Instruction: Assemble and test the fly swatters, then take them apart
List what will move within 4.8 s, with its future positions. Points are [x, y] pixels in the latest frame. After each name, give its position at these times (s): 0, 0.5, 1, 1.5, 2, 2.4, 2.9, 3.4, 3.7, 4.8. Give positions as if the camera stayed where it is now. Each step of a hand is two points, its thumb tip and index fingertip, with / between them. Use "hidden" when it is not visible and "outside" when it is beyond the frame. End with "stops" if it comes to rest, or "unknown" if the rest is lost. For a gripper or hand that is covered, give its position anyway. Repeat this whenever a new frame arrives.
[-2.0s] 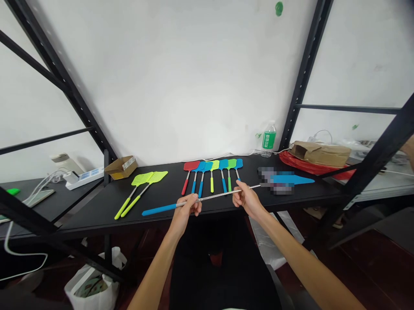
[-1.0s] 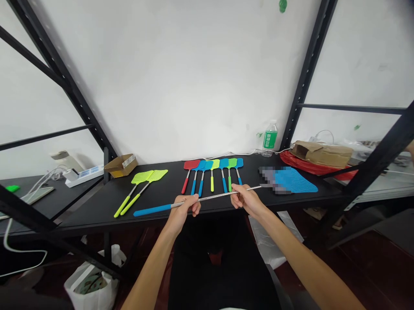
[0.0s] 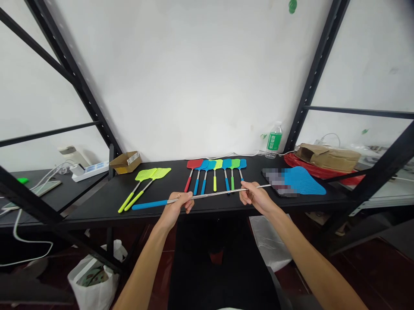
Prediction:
blue telescopic fly swatter: [228, 191] [227, 191] [211, 183] [215, 185] [220, 184] [230, 181] [223, 184] stops
left hand: [193, 193]/[186, 210] [183, 191]/[175, 209] [174, 190]/[172, 199] [168, 185]/[172, 191] [175, 185]/[184, 189] [172, 186]/[175, 186] [170, 185]/[175, 187] [174, 186]/[173, 189] [173, 189]/[173, 188] [173, 189]/[172, 187]
right hand: [241, 182]/[246, 200] [244, 181]/[250, 198] [251, 176]/[245, 176] [258, 174]/[252, 178] [255, 175]/[249, 178] [267, 172]/[258, 177] [253, 176]/[248, 184] stops

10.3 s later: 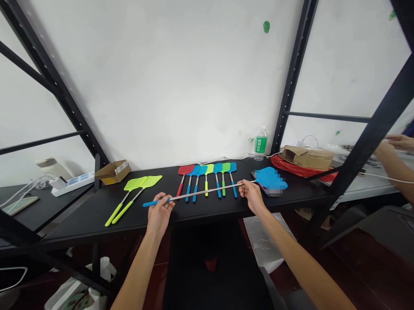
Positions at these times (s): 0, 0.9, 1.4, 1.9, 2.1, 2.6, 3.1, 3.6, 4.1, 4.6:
blue telescopic fly swatter: [215, 190] [210, 181] [219, 188] [231, 192] [231, 193] [223, 191] stops
left hand: [169, 197]/[164, 195] [155, 191]/[149, 191] [157, 193]/[149, 191] [169, 213]/[169, 203] [172, 213]/[172, 206] [171, 209]/[172, 204] [172, 207]/[173, 203] [171, 206]/[172, 204] [171, 206]/[172, 204] [175, 206]/[176, 203]
right hand: [243, 180]/[238, 184] [254, 172]/[244, 173] [284, 179]/[281, 178] [296, 175]/[294, 168] [294, 177]/[294, 167] [281, 174]/[280, 164] [278, 173]/[277, 164] [277, 172]/[277, 164] [277, 172]/[276, 164] [270, 173]/[270, 165]

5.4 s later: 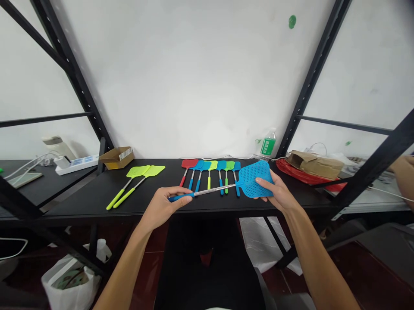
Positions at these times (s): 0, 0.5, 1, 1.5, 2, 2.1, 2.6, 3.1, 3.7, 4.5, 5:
blue telescopic fly swatter: [221, 188] [231, 194] [221, 199] [212, 184] [176, 167] [176, 170] [178, 175] stops
lime green telescopic fly swatter: [139, 184] [139, 184] [139, 184] [139, 184] [139, 184] [139, 184] [139, 184] [141, 186] [203, 167] [234, 195] [234, 193]
left hand: [191, 197]/[191, 195] [192, 201]/[192, 198] [197, 202]/[197, 201] [186, 193]/[189, 190] [173, 174]/[173, 169] [175, 177]/[175, 173] [163, 180]/[161, 176] [140, 189]/[139, 188] [187, 187]/[190, 181] [215, 207]/[215, 209] [212, 204]/[211, 207]
right hand: [258, 180]/[254, 175] [266, 188]/[260, 181] [246, 193]/[239, 186] [252, 177]/[246, 174] [249, 176]/[241, 176] [247, 177]/[240, 177] [245, 179]/[238, 180] [242, 180]/[236, 181] [240, 180]/[229, 182] [234, 184]/[239, 197] [236, 183]/[241, 196]

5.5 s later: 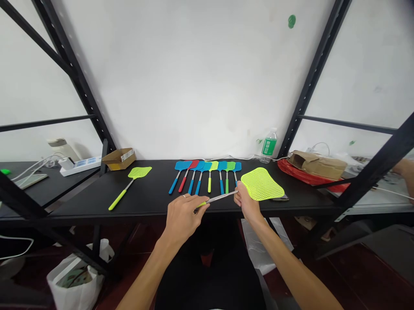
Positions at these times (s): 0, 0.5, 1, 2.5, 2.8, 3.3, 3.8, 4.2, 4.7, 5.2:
left hand: [208, 203]/[209, 203] [205, 203]/[207, 201] [210, 205]/[210, 207] [199, 199]/[200, 199] [197, 198]/[198, 198] [193, 197]/[196, 197] [192, 195]/[195, 198] [201, 203]/[203, 201] [196, 200]/[195, 205] [188, 198]/[189, 199]
right hand: [237, 182]/[243, 195] [242, 179]/[245, 192] [232, 187]/[241, 207] [239, 181]/[246, 199] [240, 180]/[247, 197] [243, 178]/[251, 194] [244, 178]/[251, 195] [243, 179]/[250, 196] [240, 181]/[246, 194] [253, 176]/[259, 189]

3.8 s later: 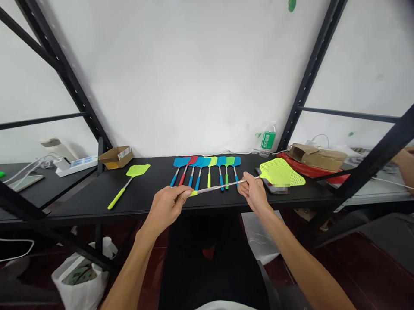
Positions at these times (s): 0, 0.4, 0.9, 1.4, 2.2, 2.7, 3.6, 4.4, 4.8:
lime green telescopic fly swatter: [235, 183] [235, 185] [231, 185] [235, 182] [240, 185] [232, 186] [225, 183] [216, 181] [213, 182]
left hand: [190, 192]/[194, 194] [200, 199]/[202, 197] [195, 197]/[193, 202] [187, 195]/[188, 196] [192, 197]/[192, 195] [187, 193]/[189, 189] [180, 182]/[176, 197] [163, 179]/[160, 195] [169, 179]/[165, 195]
right hand: [243, 172]/[250, 189] [242, 174]/[249, 191] [239, 175]/[245, 189] [252, 170]/[259, 183] [234, 178]/[242, 195] [233, 178]/[240, 193] [235, 176]/[244, 191] [237, 176]/[247, 188] [235, 176]/[240, 189]

